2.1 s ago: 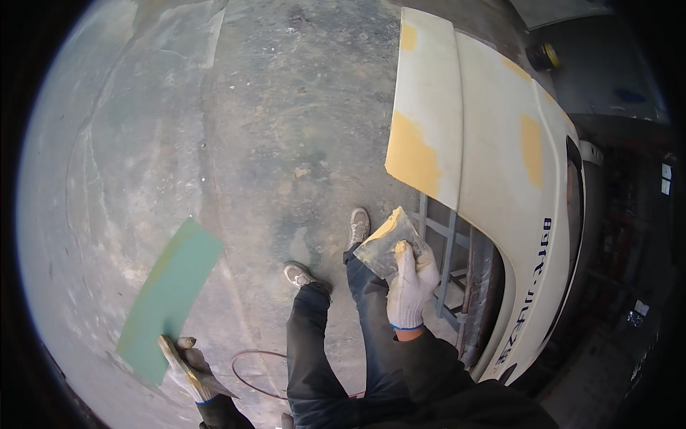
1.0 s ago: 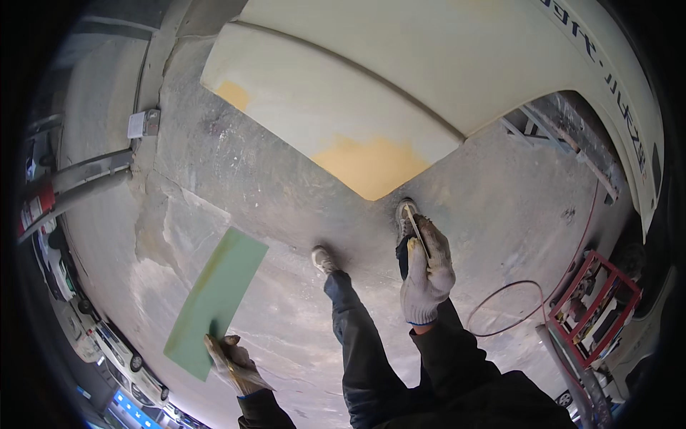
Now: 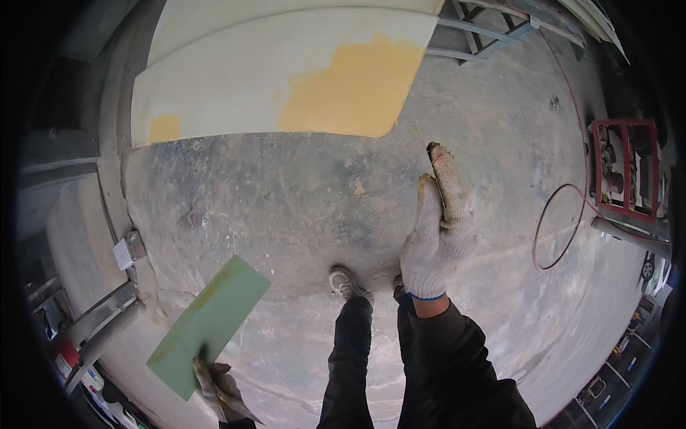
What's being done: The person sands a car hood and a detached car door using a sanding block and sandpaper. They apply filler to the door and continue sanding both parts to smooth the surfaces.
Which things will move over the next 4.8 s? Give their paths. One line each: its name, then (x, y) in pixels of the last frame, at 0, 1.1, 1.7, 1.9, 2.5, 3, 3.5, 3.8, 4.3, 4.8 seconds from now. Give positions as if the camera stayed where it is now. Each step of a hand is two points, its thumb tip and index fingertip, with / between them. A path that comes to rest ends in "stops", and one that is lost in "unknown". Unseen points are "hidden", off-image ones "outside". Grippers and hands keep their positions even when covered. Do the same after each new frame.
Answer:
green flexible plastic sheet: (209, 325) (156, 343) hidden hidden hidden hidden hidden (644, 334) (638, 290) (615, 252)
wide metal filler scraper: (435, 172) (390, 291) (328, 323) hidden hidden hidden (616, 381) (616, 366) (613, 343) (607, 312)
long metal filler scraper: (238, 406) (248, 405) outside hidden hidden (615, 383) (621, 361) (624, 352) (617, 331) (607, 303)
left hand: (194, 362)/(211, 367) (187, 363)/(198, 356) (99, 391)/(111, 381) unknown
right hand: (422, 188)/(430, 161) (412, 279)/(407, 265) (376, 300)/(367, 268) unknown

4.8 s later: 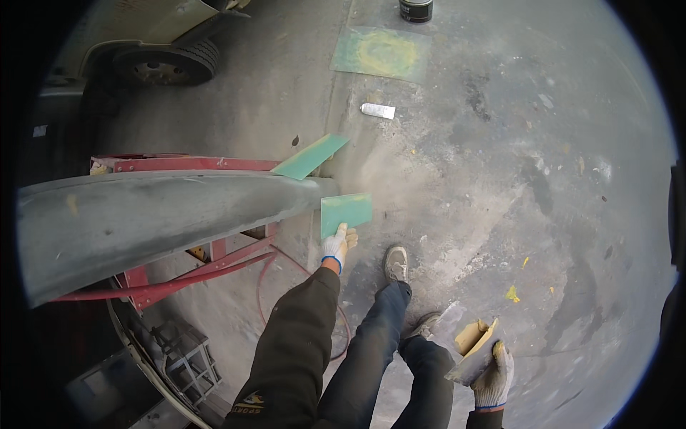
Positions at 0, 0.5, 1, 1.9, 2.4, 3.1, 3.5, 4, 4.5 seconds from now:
green flexible plastic sheet: (345, 212) (347, 184) stops
wide metal filler scraper: (475, 354) (473, 303) (633, 286) hidden hidden hidden hidden hidden hidden
long metal filler scraper: (459, 329) (451, 281) (625, 274) hidden hidden hidden hidden hidden hidden
left hand: (343, 224)/(348, 228) (338, 220)/(339, 223) (645, 254)/(609, 230) unknown
right hand: (502, 345)/(492, 333) (502, 283)/(489, 280) (649, 269)/(629, 270) unknown

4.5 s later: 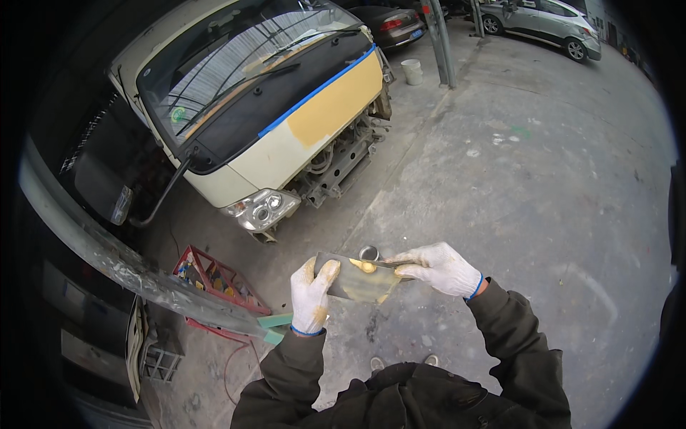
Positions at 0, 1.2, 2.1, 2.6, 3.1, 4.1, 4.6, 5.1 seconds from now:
wide metal filler scraper: (394, 263) (403, 215) (394, 263) (360, 269) (385, 283) (396, 274) (388, 270) (368, 274)
long metal filler scraper: (358, 279) (340, 247) (316, 247) (314, 255) (336, 265) (366, 271) (342, 255) (338, 254)
left hand: (333, 265)/(338, 263) (315, 261)/(320, 252) (298, 259)/(303, 251) (292, 262)/(299, 256) (315, 267)/(318, 266) (341, 262)/(340, 261) (323, 263)/(323, 256) (326, 272)/(324, 262)
right hand: (399, 272)/(387, 261) (426, 214)/(413, 206) (384, 253)/(354, 261) (348, 260)/(324, 275) (364, 264)/(362, 281) (381, 263)/(363, 272) (390, 261)/(375, 277) (379, 259)/(375, 257)

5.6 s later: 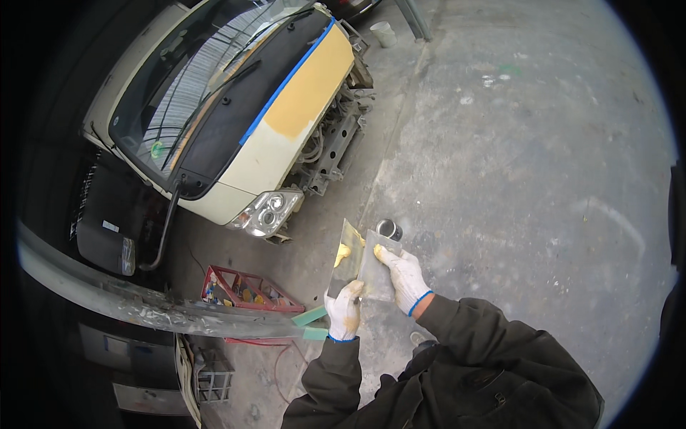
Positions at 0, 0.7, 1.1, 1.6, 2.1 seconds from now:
wide metal filler scraper: (379, 266) (405, 231) (446, 198) (443, 121) (446, 69)
long metal filler scraper: (346, 258) (371, 258) (416, 203) (432, 131) (434, 73)
left hand: (354, 281)/(353, 276) (373, 288)/(374, 260) (422, 220)/(426, 212) (444, 130)/(448, 139) (435, 70)/(432, 77)
right hand: (378, 248)/(374, 246) (396, 215)/(392, 215) (438, 184)/(435, 183) (438, 117)/(437, 120) (443, 58)/(435, 68)

